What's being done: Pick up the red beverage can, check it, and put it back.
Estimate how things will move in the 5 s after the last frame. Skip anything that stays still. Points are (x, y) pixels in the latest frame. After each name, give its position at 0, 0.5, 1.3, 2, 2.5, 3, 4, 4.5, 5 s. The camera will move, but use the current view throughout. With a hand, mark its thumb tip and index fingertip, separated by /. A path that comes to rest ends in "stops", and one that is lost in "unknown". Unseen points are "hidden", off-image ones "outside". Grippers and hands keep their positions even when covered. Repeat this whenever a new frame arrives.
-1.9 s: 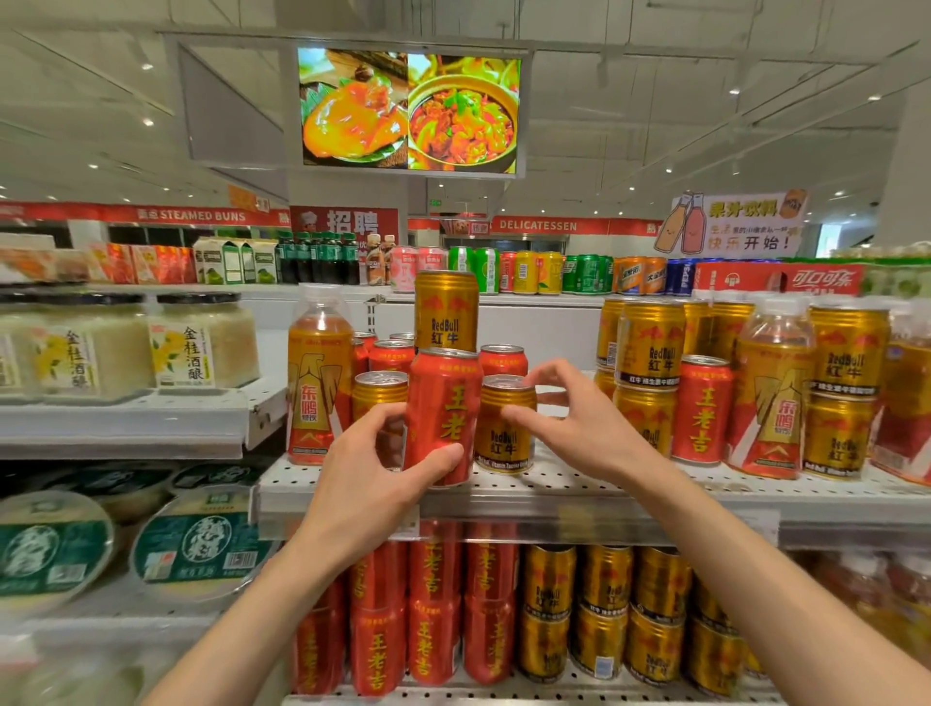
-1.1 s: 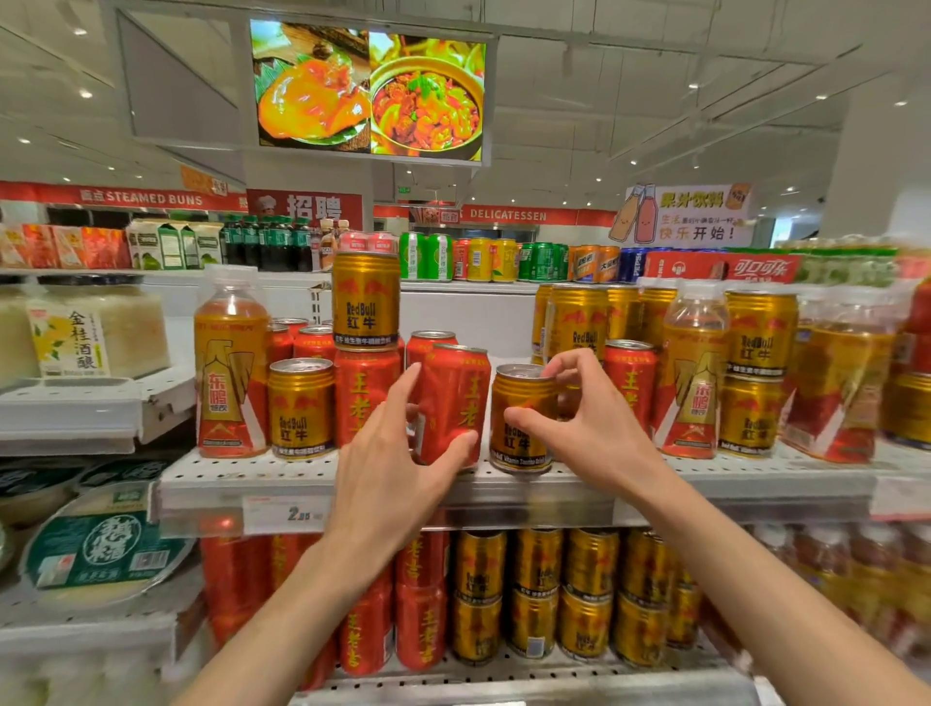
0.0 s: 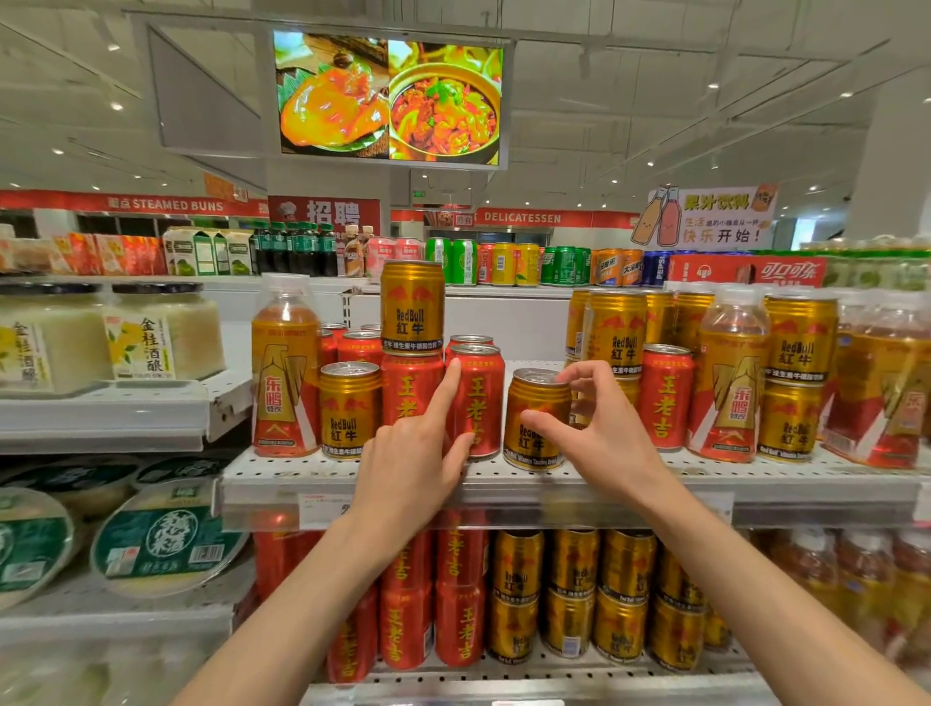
gold Red Bull can: (537, 419) (605, 443) (790, 438) (757, 437) (769, 437) (797, 438) (662, 410) stops
red Wanglaoji can: (665, 396) (665, 396) (689, 398) (684, 397) (692, 399) (700, 400) (611, 424) (637, 445) (425, 447)
left hand: (476, 426)/(447, 343) (499, 456)/(499, 440) (698, 373)/(686, 338) (700, 378)/(685, 352) (724, 398)/(687, 365) (734, 392)/(691, 364) (631, 392)/(578, 382) (654, 405)/(580, 403) (424, 418)/(420, 381)
right hand: (525, 411)/(558, 380) (596, 436)/(636, 397) (812, 421)/(827, 383) (774, 425)/(779, 390) (786, 424)/(793, 392) (817, 429)/(824, 393) (680, 410)/(676, 366) (682, 499)/(659, 425) (453, 503)/(463, 432)

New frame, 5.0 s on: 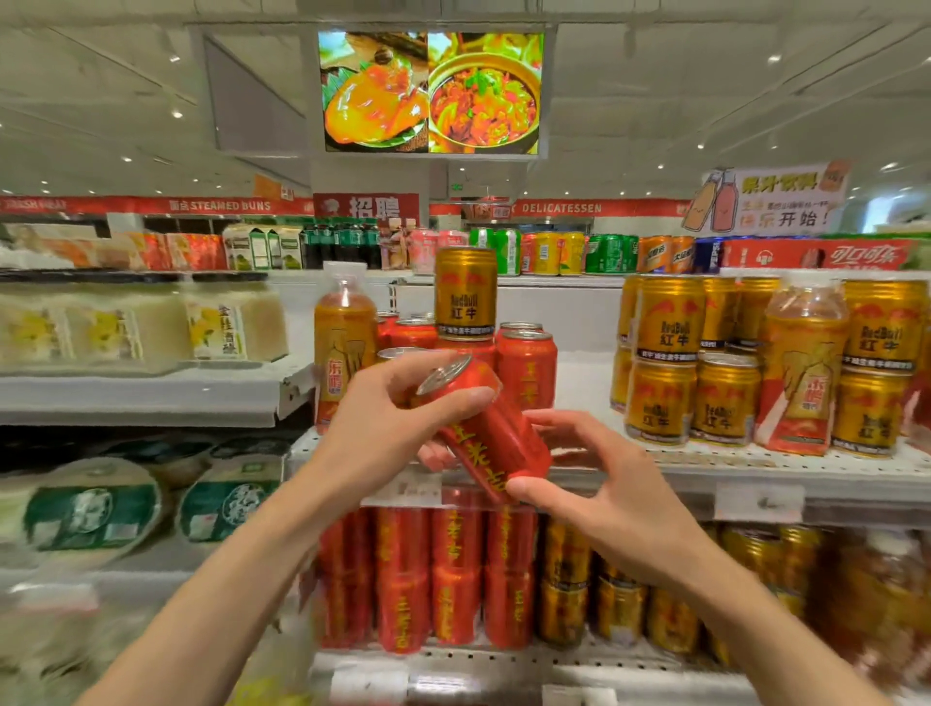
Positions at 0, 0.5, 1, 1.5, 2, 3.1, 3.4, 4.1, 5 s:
red Wanglaoji can: (486, 428) (324, 398) (297, 384) (310, 391) (395, 387) (410, 381) stops
gold Red Bull can: (399, 357) (399, 357) (401, 392) (412, 404) (495, 427) (508, 454) (573, 469) (808, 431) (742, 322)
left hand: (488, 398)/(482, 363) (309, 366)/(303, 324) (288, 357)/(275, 301) (311, 362)/(296, 305) (416, 362)/(402, 324) (464, 500)/(461, 428) (552, 514)/(541, 447) (837, 480)/(792, 413) (705, 358)/(657, 322)
right hand: (514, 482)/(522, 414) (349, 433)/(363, 385) (380, 394)/(401, 360) (383, 412)/(431, 388) (471, 429)/(526, 404) (503, 443)/(553, 451) (594, 451)/(634, 466) (885, 413)/(910, 415) (742, 295)/(773, 279)

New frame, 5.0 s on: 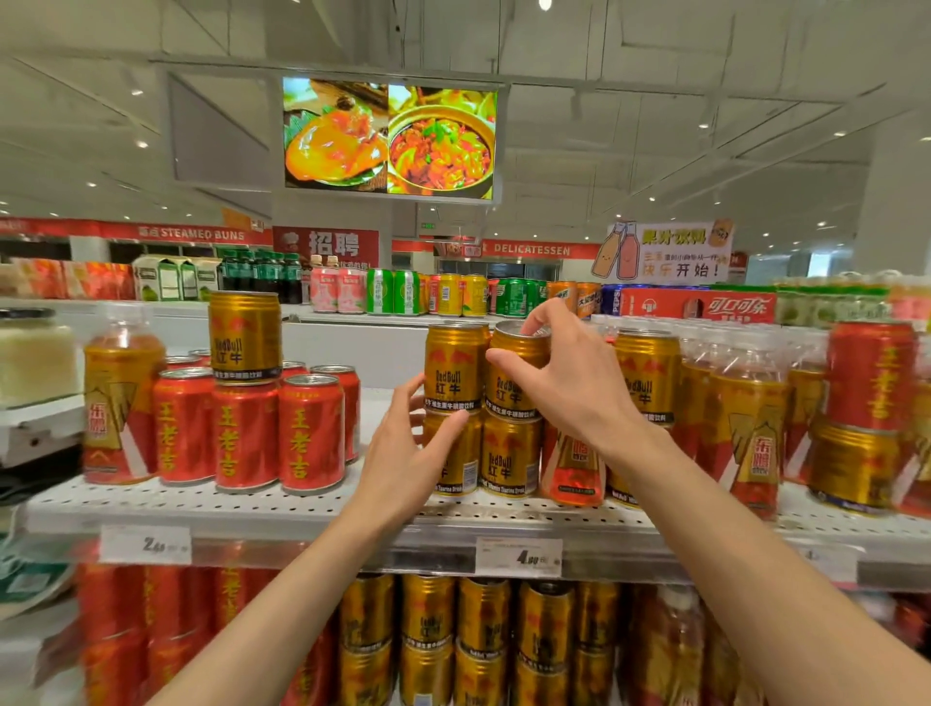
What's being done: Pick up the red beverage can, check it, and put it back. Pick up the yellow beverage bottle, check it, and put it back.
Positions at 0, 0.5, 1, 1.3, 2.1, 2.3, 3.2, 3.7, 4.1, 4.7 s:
yellow Dongpeng drink bottle: (573, 444) (573, 444) (573, 444) (573, 444) (575, 418) (576, 416) (625, 460) (750, 499) (887, 475) (852, 432)
left hand: (466, 407)/(436, 369) (457, 409)/(434, 365) (456, 407)/(434, 364) (460, 413)/(431, 367) (525, 407)/(525, 376) (519, 413)/(523, 383) (607, 524)/(579, 429) (785, 569)/(720, 469) outside/(876, 468) (873, 475)/(783, 415)
right hand: (490, 347)/(526, 331) (493, 366)/(512, 316) (498, 369)/(515, 317) (504, 383)/(524, 313) (569, 347)/(581, 306) (571, 346)/(581, 315) (723, 369)/(709, 385) (912, 420)/(850, 432) outside (902, 333)/(882, 307)

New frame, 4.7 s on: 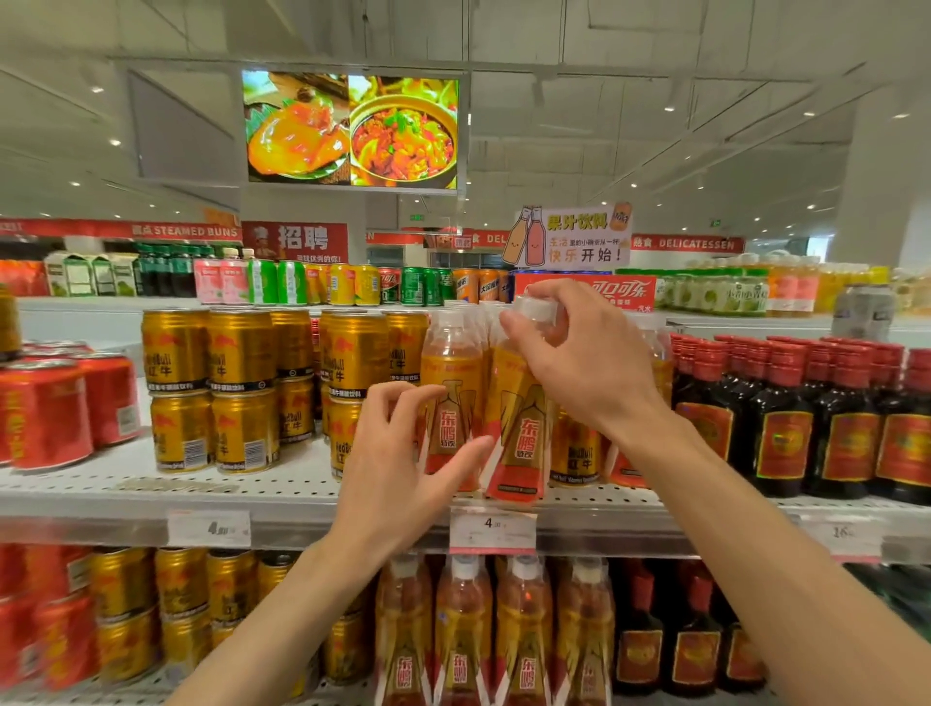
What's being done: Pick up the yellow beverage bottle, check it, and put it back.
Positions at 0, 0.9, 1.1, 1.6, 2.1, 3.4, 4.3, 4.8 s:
red Wanglaoji can: (580, 346) (580, 346) (580, 346) (575, 350) (581, 350) (309, 501) outside outside
left hand: (487, 443)/(446, 388) (466, 451)/(420, 364) (468, 451)/(421, 365) (495, 422)/(491, 360) (502, 417)/(499, 358) (244, 581)/(250, 476) outside outside
right hand: (510, 306)/(530, 282) (503, 410)/(523, 327) (503, 418)/(519, 344) (584, 345)/(593, 322) (561, 322)/(604, 302) (300, 460)/(356, 477) outside/(1, 386) outside

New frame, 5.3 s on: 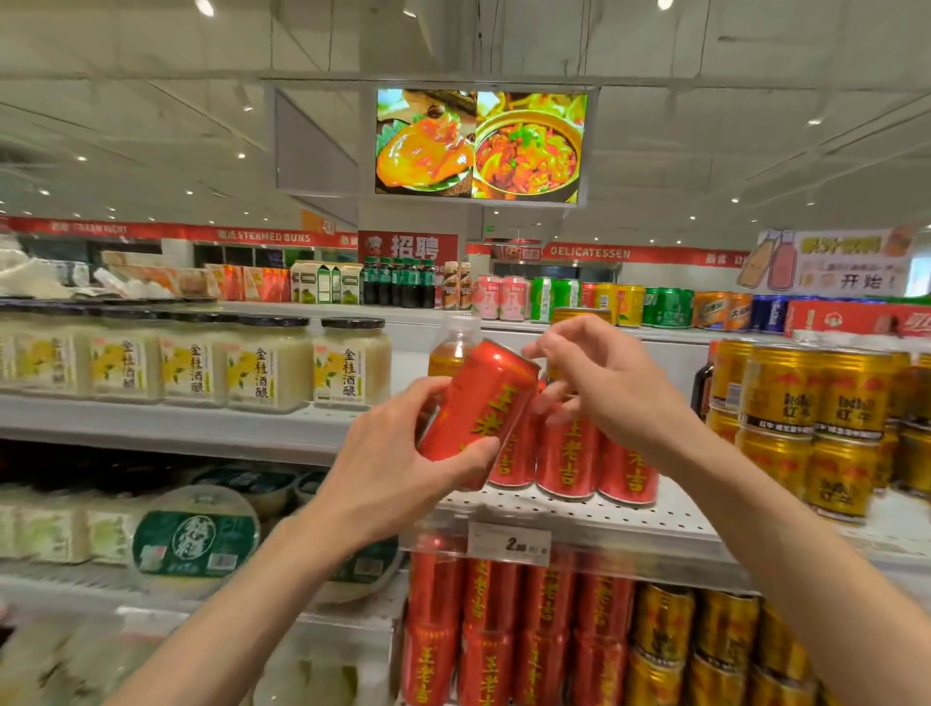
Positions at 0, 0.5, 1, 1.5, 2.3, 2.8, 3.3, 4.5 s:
red Wanglaoji can: (477, 409) (353, 393) (356, 389) (447, 394) (456, 428) (459, 430) (461, 432) hidden
yellow Dongpeng drink bottle: (452, 352) (451, 403) (454, 403) (546, 448) (561, 492) (561, 506) (618, 534) outside
left hand: (504, 449)/(470, 379) (385, 404)/(346, 361) (391, 407)/(342, 361) (475, 422)/(435, 314) (481, 439)/(460, 371) (464, 423)/(467, 388) (618, 569)/(609, 495) outside
right hand: (542, 334)/(538, 344) (433, 355)/(462, 306) (436, 377)/(469, 309) (534, 396)/(567, 326) (540, 439)/(569, 372) (546, 453)/(579, 388) (622, 469)/(666, 416) outside

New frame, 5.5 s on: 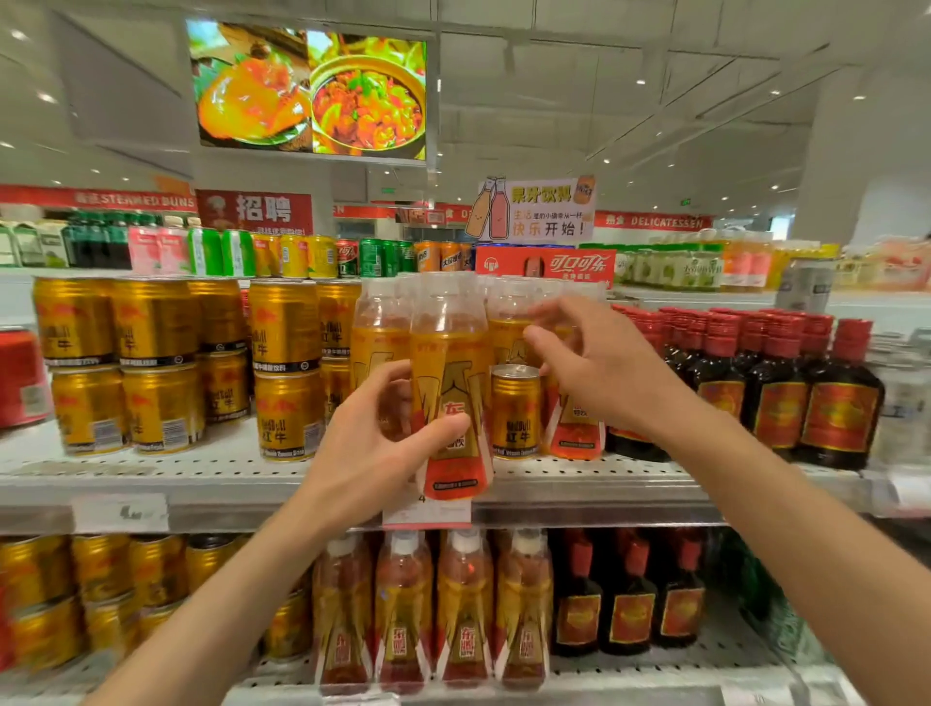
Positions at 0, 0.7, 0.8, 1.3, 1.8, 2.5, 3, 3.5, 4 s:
yellow Dongpeng drink bottle: (452, 390) (464, 389) (486, 387) (528, 383) (519, 371) (509, 371) stops
gold Red Bull can: (515, 410) (546, 418) (576, 416) (605, 437) (606, 437) (488, 470) (231, 446) (207, 409) (219, 408)
left hand: (466, 423)/(431, 367) (483, 420)/(439, 362) (506, 417)/(455, 356) (555, 412)/(488, 321) (528, 405)/(511, 319) (453, 516)/(445, 442) (159, 500)/(178, 428) (55, 421)/(28, 395) (66, 358)/(66, 322)
right hand: (524, 328)/(520, 311) (534, 419)/(579, 392) (564, 417)/(604, 388) (597, 434)/(638, 407) (600, 430)/(636, 407) (487, 451)/(524, 454) (175, 430)/(239, 422) (146, 397)/(194, 374) (161, 404)/(211, 368)

